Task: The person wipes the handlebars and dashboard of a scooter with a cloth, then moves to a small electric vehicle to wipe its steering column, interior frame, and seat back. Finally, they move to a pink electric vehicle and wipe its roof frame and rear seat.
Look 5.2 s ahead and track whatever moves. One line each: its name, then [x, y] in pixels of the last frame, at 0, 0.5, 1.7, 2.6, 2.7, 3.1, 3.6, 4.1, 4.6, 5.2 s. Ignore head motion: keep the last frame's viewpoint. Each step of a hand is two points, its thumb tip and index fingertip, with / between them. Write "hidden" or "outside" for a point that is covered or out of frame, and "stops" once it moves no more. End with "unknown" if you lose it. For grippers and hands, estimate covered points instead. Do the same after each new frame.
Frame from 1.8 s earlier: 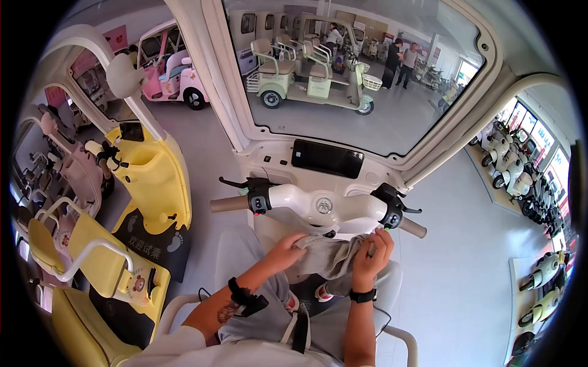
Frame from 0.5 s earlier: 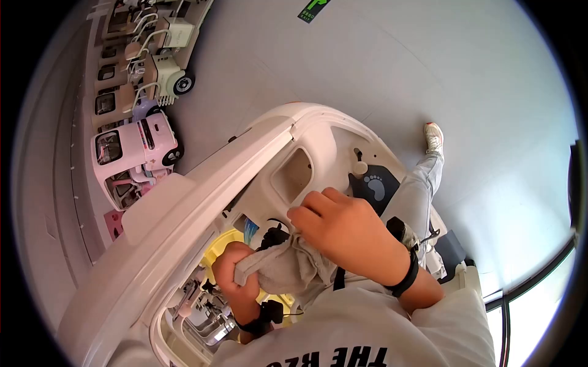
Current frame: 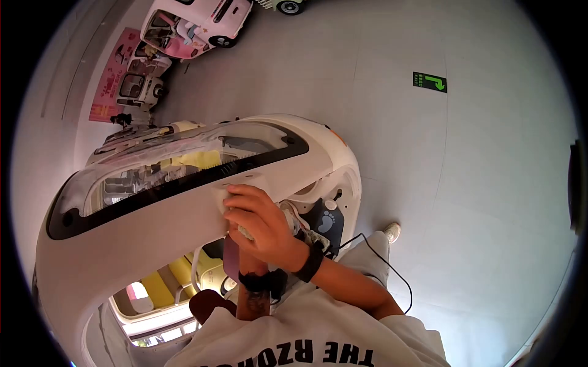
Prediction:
gray-beige cleaning cloth: [244, 230] [265, 207] [297, 121] [185, 128] [176, 130] [174, 114] [161, 119] [171, 108] [183, 60] [185, 40]
left hand: [247, 208]/[248, 194] [243, 205]/[245, 188] [305, 155]/[310, 150] [180, 136]/[183, 137] [170, 139]/[173, 142] [168, 125]/[170, 128] [159, 127]/[161, 128] [171, 117]/[173, 118] [177, 68]/[178, 67] [177, 45]/[179, 45]
right hand: [232, 224]/[228, 211] [229, 199]/[220, 188] [241, 122]/[248, 119] [188, 115]/[188, 119] [181, 117]/[181, 121] [172, 107]/[174, 110] [163, 108]/[162, 111] [168, 101]/[168, 104] [191, 47]/[192, 47] [191, 30]/[196, 29]

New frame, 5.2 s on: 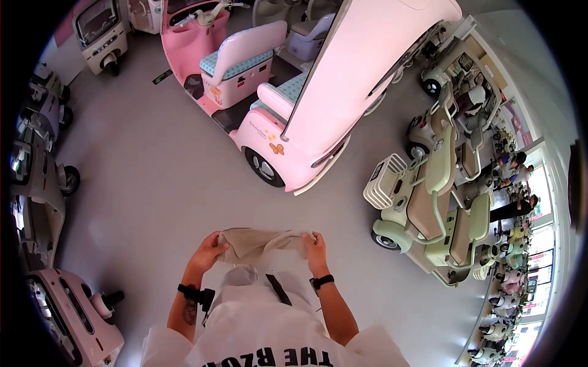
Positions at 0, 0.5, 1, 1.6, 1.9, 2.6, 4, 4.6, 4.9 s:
gray-beige cleaning cloth: [263, 244] [326, 141] [319, 130] [320, 80] [343, 60] [338, 58] [328, 81] [326, 84] [328, 89]
left hand: [225, 238]/[227, 233] [278, 145]/[279, 144] [269, 120]/[272, 116] [278, 59]/[284, 54] [311, 47]/[315, 34] [330, 58]/[334, 52] [314, 68]/[317, 58] [313, 67]/[317, 67] [316, 74]/[322, 70]
right hand: [303, 233]/[308, 231] [370, 150]/[373, 149] [367, 144]/[369, 138] [386, 109]/[389, 103] [388, 73]/[405, 76] [363, 55]/[388, 64] [372, 85]/[383, 83] [363, 86]/[386, 88] [381, 94]/[380, 89]

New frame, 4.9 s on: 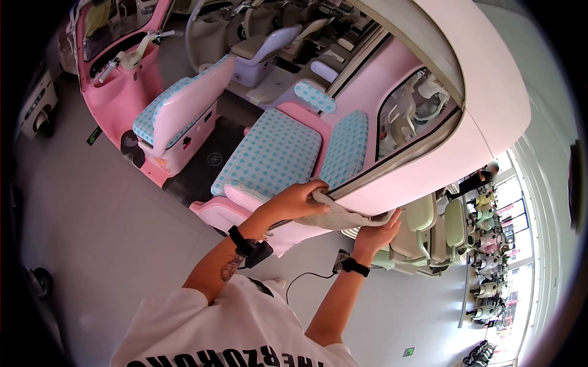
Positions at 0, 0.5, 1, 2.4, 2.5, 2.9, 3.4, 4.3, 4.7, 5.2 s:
gray-beige cleaning cloth: [340, 216] [346, 211] [346, 209] [392, 194] [395, 186] [389, 168] [392, 142] [394, 90] [390, 82] [383, 65]
left hand: [327, 207]/[327, 185] [339, 193]/[332, 182] [342, 187]/[333, 183] [394, 204]/[401, 186] [390, 194]/[392, 175] [393, 177]/[397, 161] [392, 158]/[395, 147] [390, 91]/[392, 87] [378, 83]/[378, 80] [377, 73]/[375, 73]
right hand: [402, 216]/[396, 200] [408, 212]/[406, 195] [399, 207]/[399, 192] [408, 191]/[412, 179] [413, 180]/[416, 168] [403, 169]/[397, 160] [397, 130]/[398, 126] [397, 93]/[398, 93] [397, 78]/[397, 76] [386, 56]/[387, 55]

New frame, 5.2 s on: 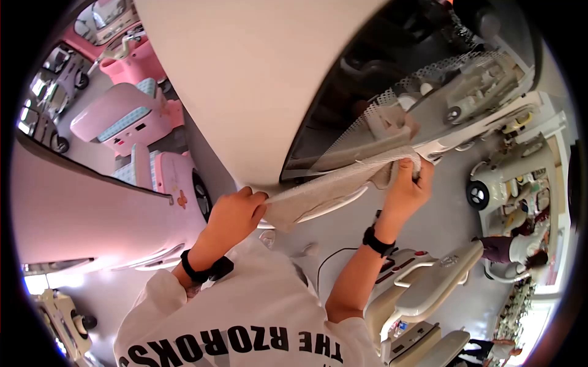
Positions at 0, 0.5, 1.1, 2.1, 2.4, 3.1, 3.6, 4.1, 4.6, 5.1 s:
gray-beige cleaning cloth: [331, 186] [417, 161] [436, 152] [491, 118] [492, 115] [493, 123] [499, 119] [499, 116] [499, 110] [481, 92]
left hand: [265, 203]/[261, 200] [350, 176]/[345, 156] [420, 152]/[430, 143] [489, 121]/[491, 116] [497, 122]/[503, 120] [494, 126]/[500, 121] [497, 122]/[500, 118] [499, 118]/[502, 115] [498, 108]/[500, 105] [489, 97]/[487, 90]
right hand: [400, 155]/[409, 152] [465, 139]/[466, 136] [451, 147]/[449, 140] [494, 123]/[499, 121] [485, 122]/[488, 121] [489, 125]/[494, 122] [496, 121]/[502, 117] [497, 119]/[500, 114] [499, 113]/[498, 110] [478, 99]/[474, 96]

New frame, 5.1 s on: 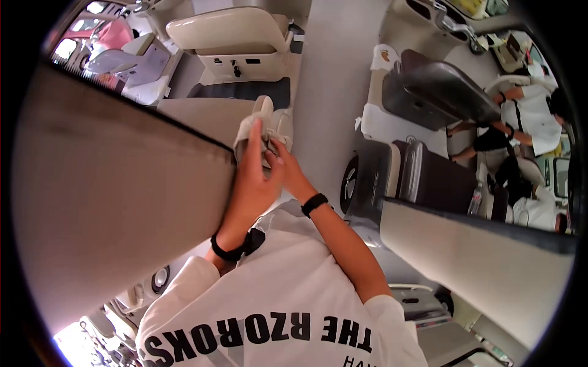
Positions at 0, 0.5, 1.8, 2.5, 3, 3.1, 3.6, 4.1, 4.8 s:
gray-beige cleaning cloth: [271, 128] [256, 119] [272, 100] [284, 28] [252, 7] outside [244, 6] [228, 5] [231, 6]
left hand: [279, 160]/[259, 120] [281, 145]/[258, 117] [258, 97]/[254, 104] [275, 48]/[276, 54] [235, 7]/[225, 7] outside [243, 10]/[234, 4] [203, 13]/[185, 14] [203, 13]/[186, 14]
right hand: [267, 151]/[270, 136] [249, 121]/[266, 95] [268, 79]/[268, 77] [294, 14]/[292, 14] [258, 10]/outside [252, 10]/outside [256, 14]/[249, 2] [224, 14]/[216, 7] [228, 12]/[221, 10]

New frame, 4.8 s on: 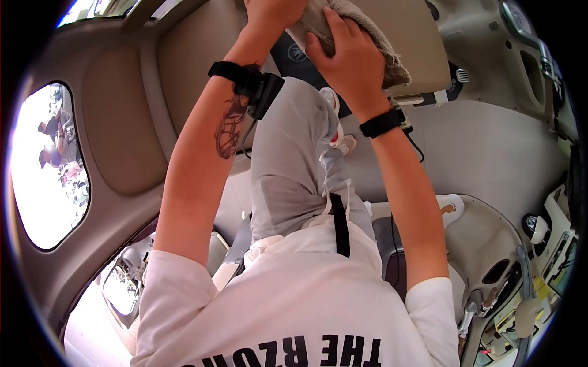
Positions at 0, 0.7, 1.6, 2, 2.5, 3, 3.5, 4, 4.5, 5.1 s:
gray-beige cleaning cloth: [358, 23] outside outside outside outside outside outside outside outside outside
right hand: [313, 43]/[326, 14] [325, 30]/[341, 10] [328, 14]/[341, 16] [326, 6]/[334, 11] outside outside [269, 10]/outside outside outside outside

